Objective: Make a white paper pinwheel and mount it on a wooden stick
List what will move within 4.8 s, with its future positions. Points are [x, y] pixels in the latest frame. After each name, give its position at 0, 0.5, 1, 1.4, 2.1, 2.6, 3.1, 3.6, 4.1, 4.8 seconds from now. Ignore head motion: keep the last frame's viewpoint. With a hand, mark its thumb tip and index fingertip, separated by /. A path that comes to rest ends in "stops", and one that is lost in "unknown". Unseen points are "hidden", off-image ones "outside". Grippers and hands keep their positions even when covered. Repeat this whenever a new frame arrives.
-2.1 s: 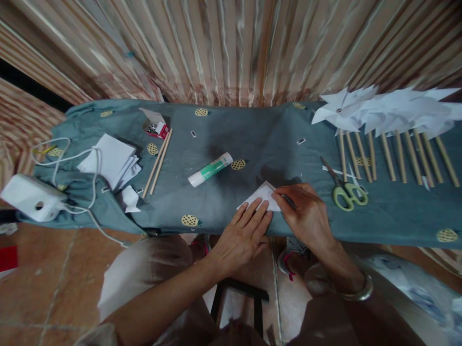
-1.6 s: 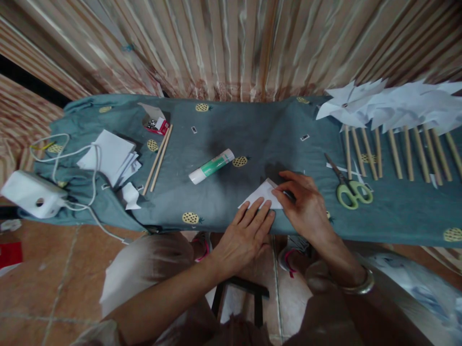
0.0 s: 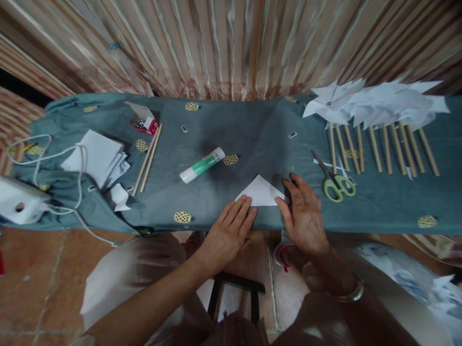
white paper square: [259, 192] [260, 195] [260, 197] [260, 208] [261, 189] [256, 185] [262, 194] [263, 196] [263, 196] [271, 206]
green-handled scissors: [332, 180] [332, 180] [332, 180] [332, 180] [320, 180] [316, 215] [313, 227] [309, 227] [309, 227] [305, 227]
left hand: [250, 236]/[256, 210] [235, 237]/[239, 215] [241, 220]/[241, 198] [268, 215]/[260, 215] [263, 189]/[256, 193] [255, 185]/[252, 186] [263, 196]/[259, 196] [263, 198]/[261, 198] [263, 198]/[260, 199] [272, 206]/[270, 208]
right hand: [277, 200]/[282, 180] [287, 204]/[283, 192] [272, 200]/[273, 189] [271, 213]/[268, 207] [325, 190]/[327, 182] [316, 238]/[294, 216] [308, 249]/[287, 227] [307, 250]/[286, 227] [304, 250]/[287, 231] [298, 253]/[293, 242]

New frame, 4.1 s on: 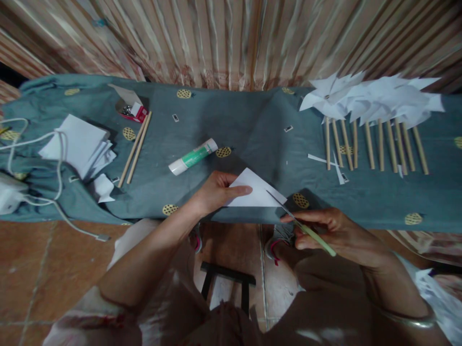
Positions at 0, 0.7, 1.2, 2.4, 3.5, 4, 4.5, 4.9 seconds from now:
white paper square: [253, 190] [261, 201] [271, 207] [293, 201] [254, 179] [241, 177] [240, 186] [239, 189]
green-handled scissors: [298, 222] [294, 222] [302, 223] [323, 206] [334, 171] [333, 176] stops
left hand: [253, 192]/[251, 194] [262, 201]/[260, 203] [275, 207]/[272, 209] [305, 203]/[295, 206] [253, 164]/[260, 176] [241, 186]/[244, 167] [232, 187]/[224, 153] [234, 189]/[231, 155]
right hand: [292, 245]/[277, 227] [286, 248]/[282, 237] [294, 250]/[291, 238] [315, 231]/[303, 224] [336, 181]/[337, 175] [263, 190]/[254, 162] [261, 197]/[251, 193] [254, 202]/[244, 196]

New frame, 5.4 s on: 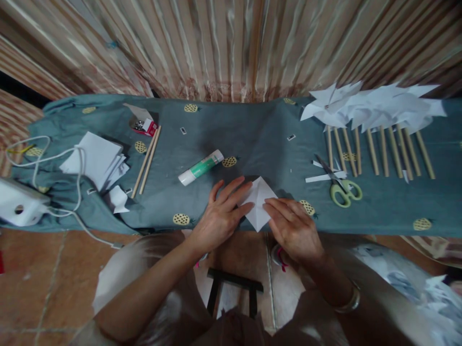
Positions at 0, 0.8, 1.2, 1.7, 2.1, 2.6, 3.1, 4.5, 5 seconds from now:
white paper square: [258, 203] [257, 197] [257, 198] [256, 196] [256, 196] [256, 195] [256, 195] [251, 192] [252, 189]
left hand: [240, 211]/[253, 207] [246, 210]/[249, 206] [245, 205]/[247, 195] [246, 199]/[246, 188] [245, 198]/[245, 188] [246, 197]/[250, 191] [266, 235]/[265, 204] [229, 206]/[223, 182] [252, 201]/[245, 207]
right hand: [271, 214]/[261, 207] [272, 211]/[266, 207] [271, 204]/[270, 206] [268, 198]/[269, 200] [267, 196]/[270, 201] [267, 196]/[270, 201] [268, 199]/[268, 198] [268, 202]/[268, 203] [273, 198]/[272, 198]

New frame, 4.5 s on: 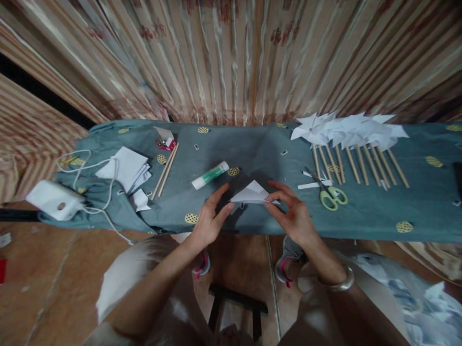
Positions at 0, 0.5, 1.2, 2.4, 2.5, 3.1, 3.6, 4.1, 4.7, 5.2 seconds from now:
white paper square: [252, 194] [252, 190] [261, 195] [271, 200] [271, 198] [265, 179] [262, 175] [247, 161] [243, 156] [242, 156]
green-handled scissors: [327, 191] [327, 191] [327, 191] [321, 187] [319, 188] [310, 167] [292, 177] [272, 186] [259, 206] [258, 204]
left hand: [234, 204]/[229, 186] [252, 197]/[247, 206] [261, 199]/[253, 207] [268, 200]/[258, 207] [267, 199]/[258, 207] [256, 182]/[254, 184] [253, 176]/[251, 179] [243, 160]/[241, 166] [238, 158]/[237, 163] [237, 158]/[236, 162]
right hand: [267, 203]/[266, 204] [269, 196]/[268, 197] [277, 208]/[276, 205] [327, 198]/[329, 189] [322, 198]/[323, 191] [313, 172]/[306, 171] [272, 182]/[279, 174] [264, 185]/[259, 191] [250, 215]/[247, 209] [249, 215]/[246, 208]

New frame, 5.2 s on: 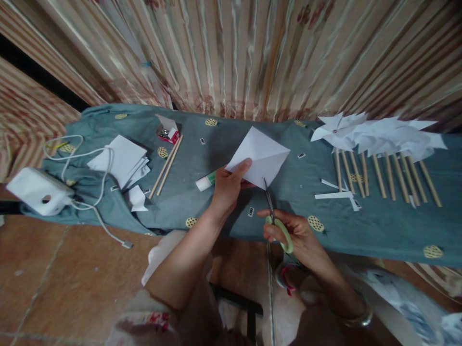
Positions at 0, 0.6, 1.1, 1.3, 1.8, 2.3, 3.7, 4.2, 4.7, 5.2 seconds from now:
white paper square: [258, 158] [258, 157] [258, 158] [260, 160] [262, 161] [264, 164] [265, 166] [265, 166] [256, 160] [281, 194]
green-handled scissors: [274, 216] [272, 215] [271, 215] [272, 214] [272, 213] [272, 212] [273, 212] [273, 212] [294, 223] [336, 199]
left hand: [252, 159]/[250, 164] [251, 160]/[251, 165] [252, 160]/[250, 165] [255, 161]/[253, 166] [255, 163]/[253, 168] [258, 164]/[256, 170] [262, 167]/[258, 173] [260, 166]/[257, 171] [252, 160]/[247, 162] [278, 191]/[277, 188]
right hand: [262, 229]/[257, 217] [262, 228]/[257, 218] [262, 226]/[258, 218] [261, 225]/[259, 218] [261, 225]/[258, 217] [263, 223]/[259, 218] [262, 224]/[262, 217] [263, 224]/[261, 220] [285, 234]/[277, 227] [311, 203]/[313, 196]

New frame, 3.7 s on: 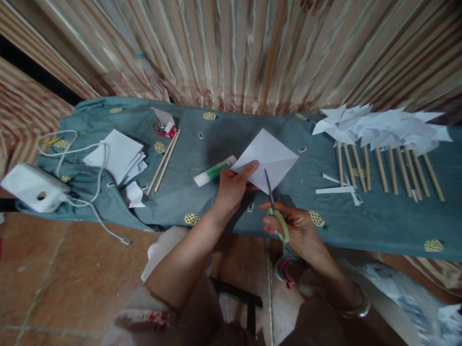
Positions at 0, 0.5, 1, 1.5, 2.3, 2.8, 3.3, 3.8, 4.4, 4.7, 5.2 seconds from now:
white paper square: [265, 161] [264, 160] [255, 154] [281, 188] [293, 171] [282, 170] [265, 156] stops
green-handled scissors: [273, 207] [273, 207] [293, 217] [333, 192] [329, 184] [315, 184] [294, 200] [284, 212] stops
left hand: [261, 161]/[258, 167] [259, 160]/[256, 166] [252, 154]/[246, 156] [278, 186]/[276, 183] [303, 198]/[295, 185] [288, 187]/[281, 185] [270, 169]/[263, 167] [267, 167]/[263, 165] [268, 168]/[265, 168] [269, 168]/[265, 166] [267, 171]/[264, 170]
right hand: [262, 220]/[262, 212] [262, 219]/[260, 215] [285, 229]/[276, 222] [312, 197]/[313, 191] [302, 191]/[312, 185] [289, 192]/[298, 185] [283, 207]/[280, 203] [274, 223]/[267, 216] stops

